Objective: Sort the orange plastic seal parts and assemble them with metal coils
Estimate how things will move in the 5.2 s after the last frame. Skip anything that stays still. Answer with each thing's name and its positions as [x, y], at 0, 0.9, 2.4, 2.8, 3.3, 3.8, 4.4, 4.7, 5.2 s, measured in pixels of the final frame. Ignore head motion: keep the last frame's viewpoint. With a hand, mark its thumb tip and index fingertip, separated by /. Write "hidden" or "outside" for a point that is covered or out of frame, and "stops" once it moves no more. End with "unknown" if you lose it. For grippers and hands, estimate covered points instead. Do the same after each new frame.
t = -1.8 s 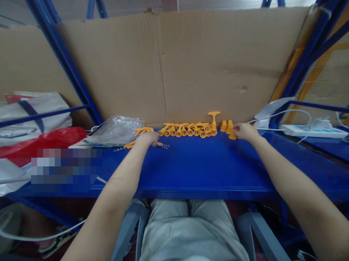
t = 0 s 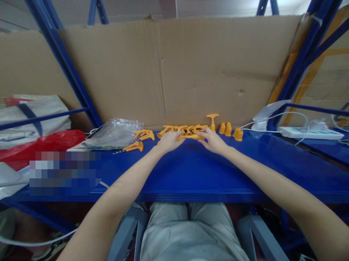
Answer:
orange T-handle with metal coil: [182, 137] [182, 136] [183, 133] [184, 133] [184, 134] [184, 134] [184, 133] [184, 132] [198, 123]
orange bell-shaped plastic cap: [198, 137] [197, 134] [198, 132] [198, 132] [198, 133] [198, 133] [198, 133] [198, 130] [206, 125]
left hand: [183, 138]/[182, 137] [182, 136]/[181, 135] [185, 135]/[182, 133] [185, 135]/[182, 133] [185, 135]/[182, 135] [186, 136]/[182, 135] [184, 135]/[182, 133] [184, 133]/[181, 130] [177, 134]/[177, 133]
right hand: [198, 139]/[194, 133] [199, 131]/[200, 133] [199, 134]/[200, 130] [200, 129]/[201, 135] [201, 134]/[202, 134] [197, 139]/[195, 130] [193, 137]/[194, 136] [194, 135]/[193, 132] [201, 124]/[202, 123]

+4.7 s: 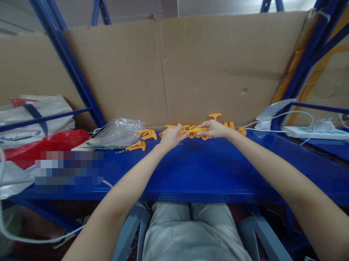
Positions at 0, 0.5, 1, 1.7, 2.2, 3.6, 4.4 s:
orange T-handle with metal coil: [187, 131] [200, 123] [199, 125] [201, 125] stops
orange bell-shaped plastic cap: [201, 130] [208, 125] [207, 127] [205, 130] stops
orange T-handle with metal coil: [176, 145] [176, 145] [176, 145] [176, 145] [176, 145] [180, 143] [181, 139]
orange bell-shaped plastic cap: [242, 133] [242, 133] [242, 133] [242, 133] hidden [218, 137] [207, 137]
left hand: [186, 133]/[184, 130] [179, 134]/[179, 133] [179, 134]/[178, 137] [179, 136]/[178, 138] [176, 145]/[178, 142] [180, 142]/[177, 141] [178, 141]/[181, 138]
right hand: [196, 134]/[196, 132] [203, 123]/[205, 123] [202, 126]/[204, 124] [200, 127]/[202, 126] [214, 119]/[213, 116] [214, 143]/[216, 142] [208, 140]/[205, 135]

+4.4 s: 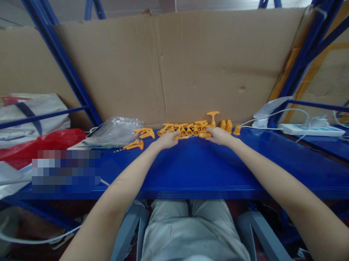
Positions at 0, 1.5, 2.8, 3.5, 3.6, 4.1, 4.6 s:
orange T-handle with metal coil: [179, 138] [182, 134] stops
orange bell-shaped plastic cap: [205, 135] [198, 133] [197, 132] stops
left hand: [176, 140]/[179, 136] [181, 136]/[183, 133] [183, 134]/[182, 131] stops
right hand: [206, 138]/[204, 133] [197, 135]/[193, 130] [197, 127]/[202, 133] [197, 131]/[198, 129] [197, 130]/[199, 130] [197, 128]/[200, 134] [199, 126]/[203, 136]

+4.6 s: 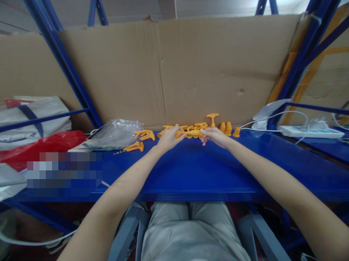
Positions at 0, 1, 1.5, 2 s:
orange T-handle with metal coil: [182, 133] [195, 122] [196, 125] [197, 125]
orange bell-shaped plastic cap: [196, 133] [207, 121] [203, 127] [202, 129]
left hand: [184, 135]/[181, 132] [166, 133]/[166, 129] [149, 141]/[148, 137] unknown
right hand: [198, 128]/[203, 138] [203, 122]/[205, 118] [199, 131]/[199, 126] [199, 132]/[198, 128]

